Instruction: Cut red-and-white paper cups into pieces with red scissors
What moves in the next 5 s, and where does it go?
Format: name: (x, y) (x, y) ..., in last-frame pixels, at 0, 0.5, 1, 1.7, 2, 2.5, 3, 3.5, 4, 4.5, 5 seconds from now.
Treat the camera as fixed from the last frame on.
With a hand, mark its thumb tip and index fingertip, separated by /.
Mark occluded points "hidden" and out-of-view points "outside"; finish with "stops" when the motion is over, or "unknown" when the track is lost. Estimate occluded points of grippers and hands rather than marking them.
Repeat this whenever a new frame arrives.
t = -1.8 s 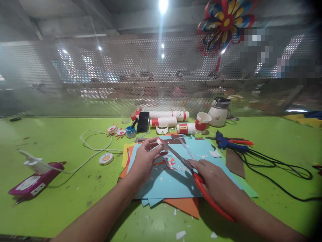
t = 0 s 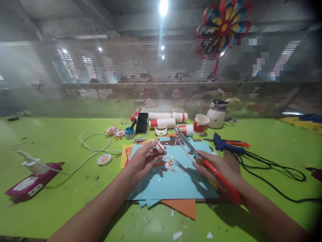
red-handled scissors: (200, 159) (209, 163) (194, 161) (179, 156) (180, 156) (180, 157) (200, 150) (198, 168) (194, 159) (201, 155) (196, 161)
round red-and-white paper cup base: (159, 146) (158, 147) (159, 147) (163, 173) (135, 159) (131, 164) (157, 138) (148, 138) (179, 159) (189, 161) (183, 167)
left hand: (157, 142)/(160, 142) (156, 141)/(159, 143) (165, 150)/(162, 153) (167, 182)/(166, 171) (136, 166)/(141, 151) (130, 171)/(136, 153) (154, 138)/(162, 135) (142, 135)/(153, 133) (181, 153)/(181, 150) (193, 168)/(199, 166) (186, 168)/(189, 170)
right hand: (194, 163)/(190, 158) (201, 163)/(195, 155) (193, 164)/(192, 156) (183, 162)/(181, 155) (184, 163)/(181, 156) (184, 163)/(181, 155) (196, 157)/(190, 148) (198, 179)/(187, 178) (191, 165)/(188, 150) (190, 160)/(190, 148) (188, 167)/(187, 151)

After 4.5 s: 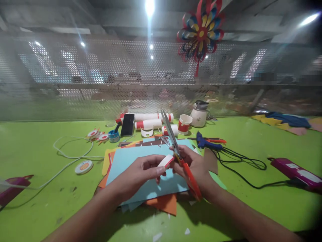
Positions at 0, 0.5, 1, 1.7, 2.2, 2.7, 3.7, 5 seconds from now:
red-handled scissors: (179, 156) (175, 162) (175, 157) (174, 173) (175, 175) (175, 176) (175, 176) hidden
round red-and-white paper cup base: (166, 163) (162, 170) (164, 165) (131, 141) (135, 144) (134, 145) (135, 146) (134, 148)
left hand: (168, 171)/(175, 167) (164, 170)/(167, 172) (166, 175)/(169, 157) (130, 145)/(135, 133) (136, 150)/(140, 136) (136, 151)/(141, 137) (136, 151)/(142, 140) (133, 155)/(141, 141)
right hand: (168, 162)/(169, 150) (168, 169)/(167, 153) (166, 165)/(166, 152) (170, 189)/(169, 185) (168, 187)/(167, 184) (168, 185)/(171, 190) (168, 189)/(167, 189) unknown

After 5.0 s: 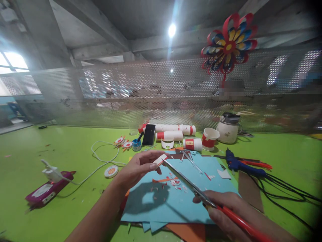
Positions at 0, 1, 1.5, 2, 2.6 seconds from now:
round red-and-white paper cup base: (159, 161) (160, 161) (160, 163) (160, 164) (158, 169)

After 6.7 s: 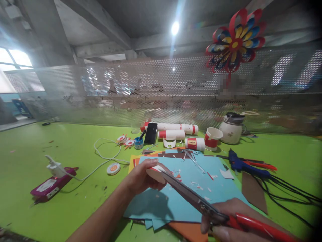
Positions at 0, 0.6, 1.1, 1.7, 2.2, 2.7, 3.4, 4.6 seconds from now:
red-handled scissors: hidden hidden hidden (211, 218) (208, 194) (204, 191) (203, 193) (207, 193)
round red-and-white paper cup base: (157, 173) (157, 174) (158, 174) (161, 165) (162, 158) (162, 156) (163, 157) (165, 159)
left hand: (158, 159)/(169, 177) (159, 161)/(170, 178) (159, 160)/(170, 178) (159, 155)/(171, 161) (163, 172)/(167, 147) (169, 164)/(165, 143) (165, 164)/(164, 146) (168, 166)/(166, 147)

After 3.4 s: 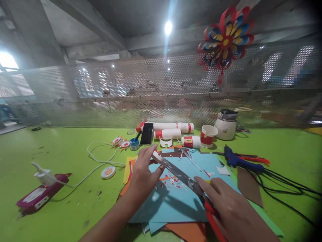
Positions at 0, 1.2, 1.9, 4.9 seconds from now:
round red-and-white paper cup base: (157, 157) (160, 159) (159, 160) (154, 171)
left hand: (160, 165)/(159, 146) (164, 167)/(161, 147) (164, 166)/(161, 147) (150, 159)/(163, 170)
right hand: (212, 204)/(195, 181) (217, 199)/(198, 180) (213, 198)/(199, 180) unknown

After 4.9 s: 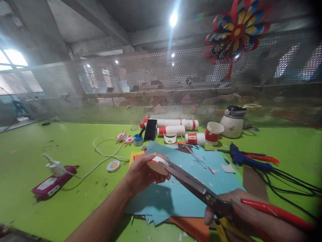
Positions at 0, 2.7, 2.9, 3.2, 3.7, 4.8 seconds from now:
round red-and-white paper cup base: (158, 165) (157, 158) (157, 158) (161, 159) (165, 153) (164, 153)
left hand: (155, 154)/(168, 165) (152, 150)/(167, 154) (151, 151)/(167, 154) (155, 159)/(167, 148) (169, 164)/(167, 143) (168, 161)/(164, 141)

